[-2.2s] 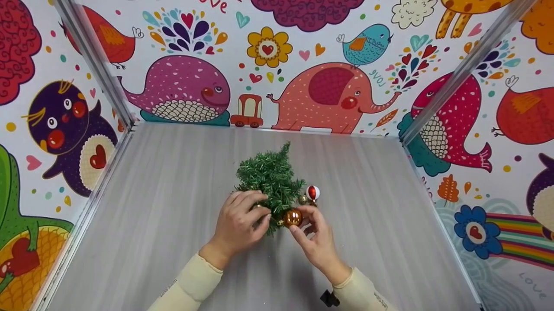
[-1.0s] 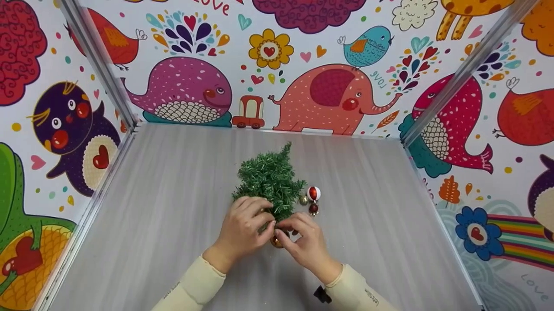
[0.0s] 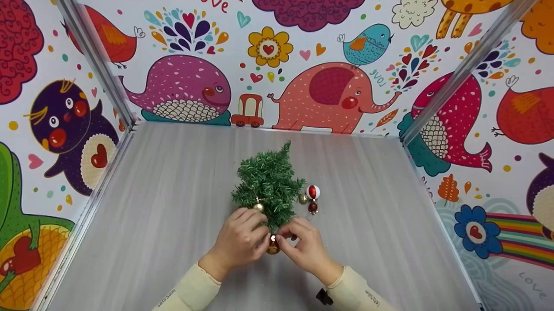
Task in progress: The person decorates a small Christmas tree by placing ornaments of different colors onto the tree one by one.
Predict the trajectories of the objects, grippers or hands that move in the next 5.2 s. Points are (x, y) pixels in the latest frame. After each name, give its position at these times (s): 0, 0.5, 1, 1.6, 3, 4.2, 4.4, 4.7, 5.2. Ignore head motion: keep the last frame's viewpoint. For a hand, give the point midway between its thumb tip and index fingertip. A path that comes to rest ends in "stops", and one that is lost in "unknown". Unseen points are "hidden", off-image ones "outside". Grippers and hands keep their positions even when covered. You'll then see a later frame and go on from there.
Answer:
left hand: (265, 237) (262, 238) (260, 233) (259, 232) (260, 234) (259, 238) (259, 237) (262, 217) (262, 206)
right hand: (278, 240) (276, 240) (276, 237) (276, 234) (276, 234) (277, 235) (279, 235) (284, 235) (298, 226)

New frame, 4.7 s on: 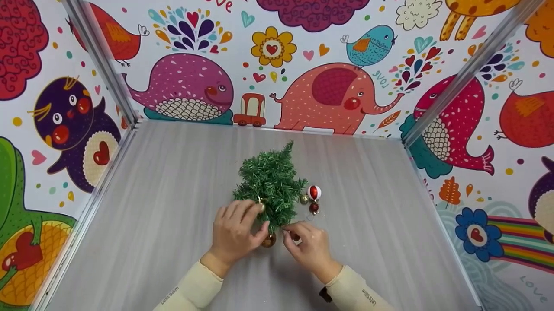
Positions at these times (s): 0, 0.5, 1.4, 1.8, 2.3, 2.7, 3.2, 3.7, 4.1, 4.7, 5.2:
left hand: (263, 216) (264, 206) (264, 207) (265, 207) (264, 207) (264, 207) (263, 206) (259, 205) (256, 204) (250, 201) (247, 200)
right hand: (285, 235) (299, 226) (326, 212) (318, 213) (313, 214) stops

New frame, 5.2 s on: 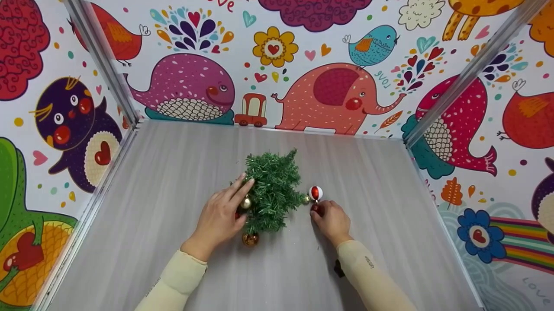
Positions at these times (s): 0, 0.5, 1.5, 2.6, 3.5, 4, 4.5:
small dark red ball ornament: (316, 209) (316, 208) (316, 208) (318, 207) (294, 210) (280, 206) (277, 204)
right hand: (315, 214) (315, 214) (315, 214) (316, 214) (291, 216) (277, 211) (274, 211)

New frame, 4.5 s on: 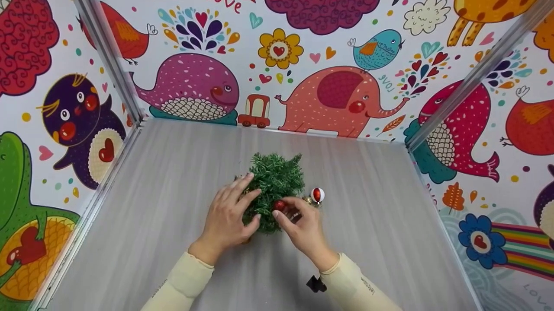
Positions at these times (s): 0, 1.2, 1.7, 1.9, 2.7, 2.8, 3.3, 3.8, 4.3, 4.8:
small dark red ball ornament: (280, 205) (276, 213) (273, 215) (273, 216) (267, 214) (266, 214) (266, 215) (270, 216) (275, 215) (275, 219)
left hand: (259, 207) (265, 212) (272, 219) (271, 219) stops
right hand: (277, 211) (271, 219) (269, 223) (269, 223) (279, 230) (278, 230) (279, 231) (272, 223) stops

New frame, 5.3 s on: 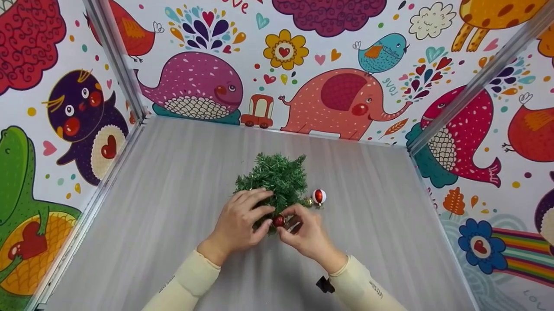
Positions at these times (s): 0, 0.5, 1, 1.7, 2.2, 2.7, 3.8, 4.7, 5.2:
small dark red ball ornament: (279, 221) (279, 220) (280, 222) (278, 225) (273, 230) (269, 235) (267, 238) (268, 228) (270, 232)
left hand: (273, 218) (272, 223) (276, 225) (277, 233) (270, 223) (268, 223) (257, 228) (260, 212) (260, 216)
right hand: (281, 227) (280, 225) (279, 225) (277, 230) (275, 233) (272, 229) (273, 237) (275, 216) (273, 219)

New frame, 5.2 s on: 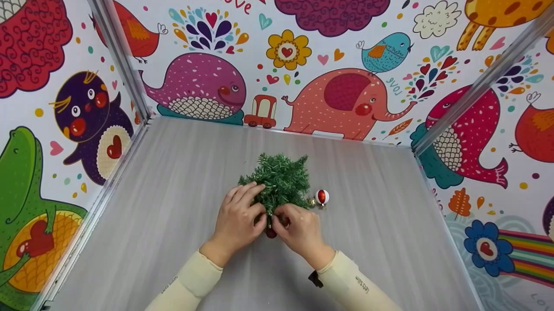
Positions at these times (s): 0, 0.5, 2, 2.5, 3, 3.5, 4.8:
small dark red ball ornament: (271, 232) (272, 235) (291, 229) stops
left hand: (262, 216) (262, 216) (270, 205) (270, 205) (270, 204) (267, 203) (257, 197)
right hand: (275, 219) (278, 218) (327, 199) stops

